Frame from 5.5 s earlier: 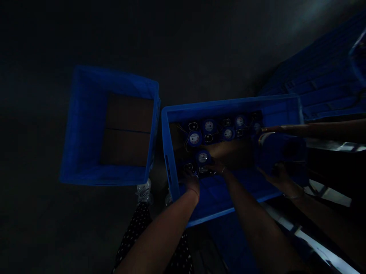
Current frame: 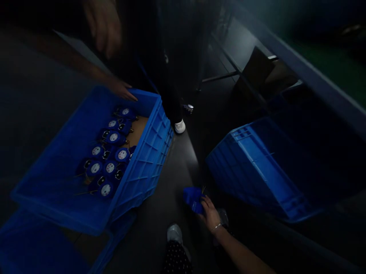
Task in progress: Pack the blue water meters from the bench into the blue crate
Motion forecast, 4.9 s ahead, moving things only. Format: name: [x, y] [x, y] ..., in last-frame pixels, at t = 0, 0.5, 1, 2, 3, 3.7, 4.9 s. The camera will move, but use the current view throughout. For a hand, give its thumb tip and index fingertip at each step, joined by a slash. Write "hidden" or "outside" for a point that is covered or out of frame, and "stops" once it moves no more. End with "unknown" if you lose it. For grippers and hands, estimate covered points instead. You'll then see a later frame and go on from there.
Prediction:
blue water meter housing: [194, 199] [208, 226] [326, 268] [223, 161] hidden outside hidden
left hand: [187, 250]/[186, 244] [188, 256]/[190, 228] unknown
right hand: [204, 212]/[200, 203] outside unknown

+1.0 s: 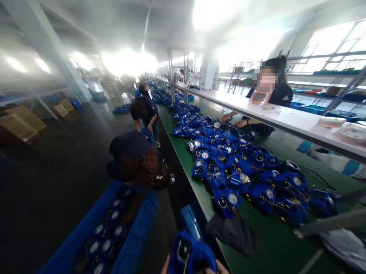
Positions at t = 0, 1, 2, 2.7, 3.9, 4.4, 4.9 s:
blue water meter housing: [192, 256] [167, 220] [145, 194] [145, 183] [116, 169] [130, 164] [128, 150]
right hand: [196, 238]/[195, 240] [160, 216]/[167, 212] [139, 166]/[144, 162] [118, 156]/[119, 156] [120, 143]/[124, 144] [125, 144]/[124, 145] [158, 158]/[167, 148]

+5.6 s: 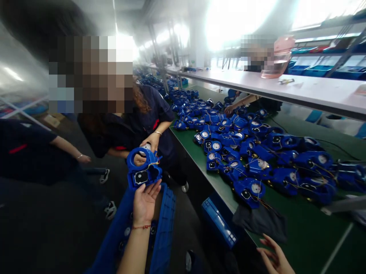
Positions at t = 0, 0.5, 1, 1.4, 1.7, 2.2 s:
blue water meter: [250, 191] [250, 191] [250, 191] [250, 191] [247, 192] [258, 198]
left hand: [146, 184]/[151, 180] [146, 188]/[152, 185] [146, 189]/[152, 185] [171, 178]/[174, 179] [255, 215]/[255, 212] [261, 216]/[258, 210]

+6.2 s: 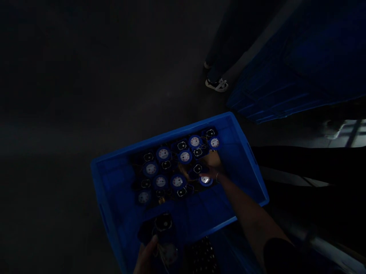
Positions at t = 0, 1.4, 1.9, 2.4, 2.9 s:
blue water meter: [162, 240] [228, 186] [220, 169] [214, 168] [213, 170]
left hand: [156, 234]/[156, 226] [229, 182]/[220, 174] [201, 181]/[201, 176] [206, 181]/[214, 174] [200, 183]/[206, 173]
right hand: [200, 174]/[200, 165] [230, 173]/[226, 174] [222, 169]/[213, 167] [210, 180]/[207, 182] [211, 171]/[211, 161]

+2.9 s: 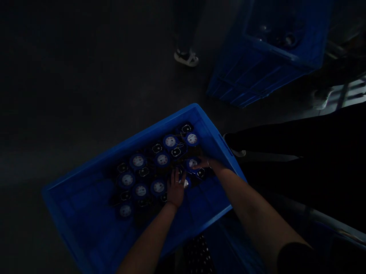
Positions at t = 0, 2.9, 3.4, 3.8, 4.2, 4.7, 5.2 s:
blue water meter: [196, 167] hidden hidden hidden hidden hidden [188, 176]

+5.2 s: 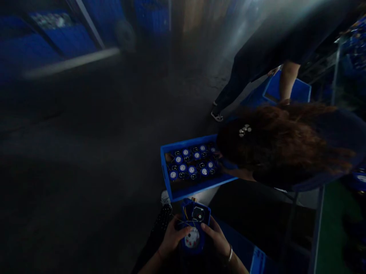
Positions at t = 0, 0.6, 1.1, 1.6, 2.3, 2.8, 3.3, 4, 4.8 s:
blue water meter: [194, 226] [181, 183] [173, 192] [174, 188] [185, 178] [186, 182] [186, 184] [185, 181] [195, 174]
left hand: [190, 228]/[187, 219] [182, 188]/[177, 182] [170, 195]/[164, 193] [171, 189]/[166, 188] [185, 183]/[182, 178] [186, 185]/[185, 181] [184, 187]/[183, 181] [186, 186]/[183, 180] [176, 167]/[176, 166]
right hand: [203, 224]/[199, 215] [191, 178]/[190, 177] [172, 170]/[169, 163] [173, 169]/[170, 168] [193, 170]/[192, 166] [189, 183]/[188, 175] [188, 181]/[186, 179] [189, 176]/[193, 172] [196, 175]/[197, 175]

